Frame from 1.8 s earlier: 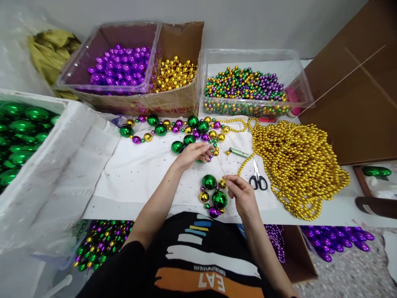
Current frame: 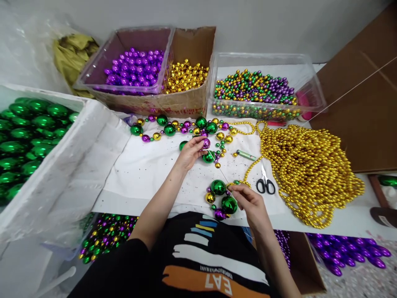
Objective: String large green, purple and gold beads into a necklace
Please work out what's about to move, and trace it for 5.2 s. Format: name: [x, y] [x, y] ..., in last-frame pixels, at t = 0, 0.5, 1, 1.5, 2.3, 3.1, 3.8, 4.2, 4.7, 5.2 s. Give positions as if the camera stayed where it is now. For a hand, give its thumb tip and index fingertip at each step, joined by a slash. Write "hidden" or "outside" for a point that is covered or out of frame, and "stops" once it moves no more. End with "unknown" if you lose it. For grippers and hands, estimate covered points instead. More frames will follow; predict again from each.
long thin beading needle: [219, 168] [222, 171] [226, 174] [223, 172] [209, 171] [209, 174] [235, 163] [237, 161] [228, 161] [223, 161]
small gold bead: [218, 166] [219, 165] [230, 185] [228, 184] [216, 184] [213, 182] [238, 182] [240, 177] [234, 180] [230, 180]
large purple bead: [205, 143] [211, 152] [216, 157] [210, 156] [198, 153] [200, 159] [236, 171] [238, 166] [230, 169] [226, 170]
left hand: [205, 141]/[205, 138] [214, 155]/[209, 136] [221, 163]/[219, 150] [218, 162]/[212, 150] [195, 149]/[200, 150] [198, 157]/[202, 153] [222, 159]/[226, 160] [224, 147]/[224, 148] [219, 136]/[220, 137] [216, 139]/[215, 140]
right hand: [232, 191]/[230, 188] [230, 188]/[229, 186] [233, 189]/[232, 187] [231, 189]/[230, 187] [219, 191]/[217, 189] [217, 191]/[214, 187] [239, 188]/[239, 187] [240, 184]/[239, 183] [236, 186]/[235, 185] [232, 186]/[231, 186]

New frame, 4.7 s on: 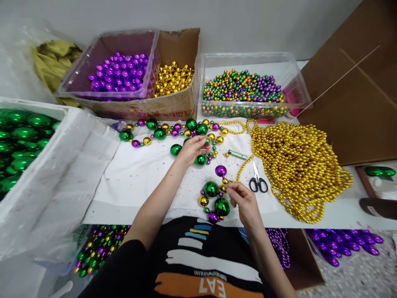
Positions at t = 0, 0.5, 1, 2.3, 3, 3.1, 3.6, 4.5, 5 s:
long thin beading needle: [218, 163] [213, 163] [221, 160] [213, 162] [215, 166] [215, 166] [218, 170] [196, 163] [224, 160]
large purple bead: [221, 171] [217, 172] [224, 168] [217, 172] [219, 175] [220, 176] [220, 177] [215, 183] [218, 194]
small green bead: [207, 141] [205, 144] [222, 160] [214, 164] [216, 168] [216, 169] [218, 170] hidden hidden
large gold bead: [212, 137] [212, 137] [212, 137] [207, 147] [207, 155] [208, 156] [213, 161] [221, 181] [227, 196]
left hand: [208, 139]/[209, 139] [205, 141]/[205, 143] [210, 142]/[212, 142] [205, 142]/[208, 143] [206, 155]/[210, 150] [207, 155]/[209, 152] [216, 162]/[213, 159] [199, 147]/[221, 153] [198, 143]/[208, 147]
right hand: [227, 188]/[227, 187] [223, 188]/[223, 188] [228, 184]/[228, 183] [223, 187]/[223, 187] [225, 187]/[225, 186] [225, 187]/[225, 187] [224, 189]/[226, 189] [209, 184]/[204, 178] [223, 184]/[222, 187]

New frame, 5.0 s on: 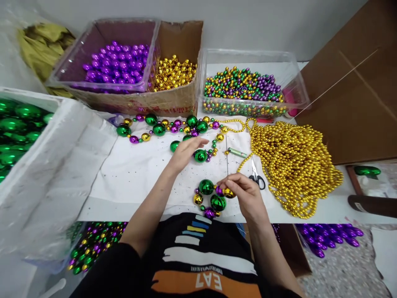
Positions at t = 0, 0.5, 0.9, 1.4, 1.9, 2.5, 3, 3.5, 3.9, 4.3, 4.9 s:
long thin beading needle: [227, 157] [233, 158] [230, 161] [210, 165] [208, 165] [207, 165] [205, 165] [199, 167] [157, 143] [171, 150] [220, 138]
partly strung bead necklace: [210, 199] [211, 198] [211, 199] [210, 200] [210, 200] [210, 200] [209, 200] [207, 200] [178, 213] [183, 201] [185, 198]
large purple bead: [220, 190] [230, 192] [227, 193] [222, 198] [221, 200] [221, 200] [220, 199] [189, 208] [107, 233] [147, 199] [161, 186]
large gold bead: [229, 192] [235, 192] [234, 193] hidden hidden hidden hidden hidden [142, 194] [165, 174] [174, 177]
small purple bead: hidden hidden hidden [196, 144] [193, 147] [189, 146] [189, 149] [198, 167] [185, 167] [168, 166] [182, 174]
left hand: [201, 139]/[210, 144] [210, 154]/[212, 155] [214, 153]/[213, 150] [197, 145]/[198, 143] [196, 148]/[194, 146] [188, 141]/[192, 147] [188, 142]/[196, 151] [193, 153]/[200, 155] [155, 146]/[174, 150] [175, 178]/[184, 171] [174, 178]/[173, 182]
right hand: [226, 181]/[224, 184] [233, 180]/[231, 182] [231, 177]/[229, 177] [222, 184]/[218, 180] [221, 184]/[217, 181] [221, 184]/[216, 181] [218, 183]/[214, 180] [204, 172]/[200, 168] [158, 169]/[158, 168] [170, 154]/[173, 159] [226, 137]/[225, 144]

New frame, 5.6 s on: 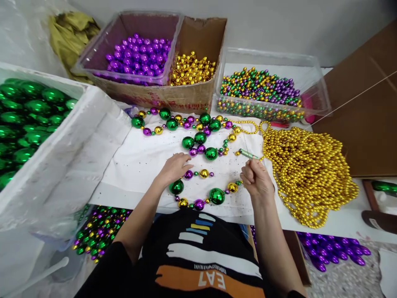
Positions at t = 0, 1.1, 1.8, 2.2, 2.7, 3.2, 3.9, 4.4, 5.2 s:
long thin beading needle: [246, 149] [231, 155] [231, 157] [234, 152] [206, 167] [206, 169] [218, 172] stops
large green bead: [211, 153] [197, 147] [177, 135] [187, 144] [183, 145] [186, 147] [202, 156] [199, 156] [194, 153]
left hand: [193, 164]/[192, 162] [192, 142]/[197, 143] [170, 129]/[180, 130] [179, 137]/[186, 131] [179, 141]/[181, 138] [185, 149]/[185, 135] [210, 165]/[203, 144] [211, 162]/[202, 146] [191, 147]/[194, 149]
right hand: [251, 159]/[248, 164] [235, 169]/[236, 167] [236, 172]/[236, 169] [237, 167]/[238, 163] [220, 187]/[216, 182] [219, 185]/[215, 182] [225, 183]/[222, 180] [223, 183]/[221, 180] [227, 174]/[228, 177]

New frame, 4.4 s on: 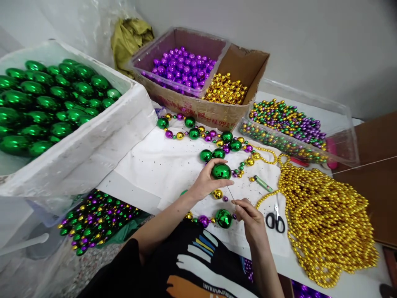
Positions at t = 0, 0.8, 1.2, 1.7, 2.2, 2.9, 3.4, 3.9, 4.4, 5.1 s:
long thin beading needle: [230, 192] [235, 192] [224, 188] [219, 184] [217, 181] [219, 184] [218, 183] [212, 186] [248, 179] [274, 183]
large green bead: [221, 172] [214, 168] [206, 171] [204, 171] [205, 172] [202, 170] [203, 170] [206, 173] [240, 198] [248, 203]
left hand: [235, 183]/[226, 163] [216, 161]/[215, 163] [201, 155]/[210, 169] [198, 155]/[208, 170] [200, 157]/[209, 169] [195, 157]/[207, 169] [196, 157]/[207, 169] [200, 158]/[211, 169] [267, 162]/[283, 170] [238, 175]/[240, 177]
right hand: [235, 206]/[233, 202] [245, 199]/[245, 202] [239, 199]/[234, 193] [230, 195]/[220, 187] [224, 188]/[215, 183] [226, 192]/[220, 190] [224, 188]/[218, 190] [220, 187]/[214, 186] [246, 189]/[238, 183] [271, 200]/[264, 197]

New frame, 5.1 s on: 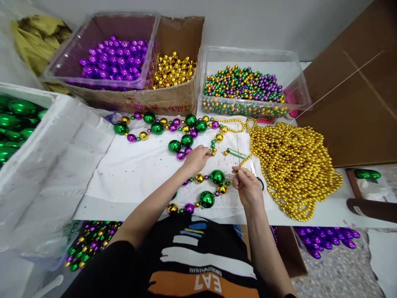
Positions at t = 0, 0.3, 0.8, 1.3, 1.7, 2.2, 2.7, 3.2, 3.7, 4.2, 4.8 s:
long thin beading needle: [238, 151] [240, 155] [223, 167] [218, 165] [221, 164] [218, 164] [214, 168] [212, 167] [210, 165] [206, 165] [207, 164]
small gold bead: hidden hidden [205, 145] [201, 146] [215, 151] [224, 175] [221, 176] [220, 178] [220, 178] [213, 175] [214, 176]
large purple bead: [188, 151] [188, 151] hidden hidden hidden hidden [195, 139] [196, 142] stops
left hand: [208, 156]/[211, 157] [212, 154]/[217, 156] [204, 141]/[205, 144] [199, 142]/[203, 143] [207, 142]/[211, 147] [195, 139]/[199, 136] [192, 134]/[195, 132] [194, 141]/[192, 138] [195, 143]/[191, 139] [202, 150]/[192, 133] [200, 144]/[197, 142]
right hand: [239, 169]/[234, 168] [239, 170]/[234, 164] [232, 181]/[227, 174] [232, 184]/[227, 178] [227, 177]/[227, 178] [225, 179]/[225, 178] [224, 181]/[223, 181] [223, 183]/[222, 183] [223, 183]/[221, 183] [214, 179]/[214, 180] [216, 181]/[215, 181]

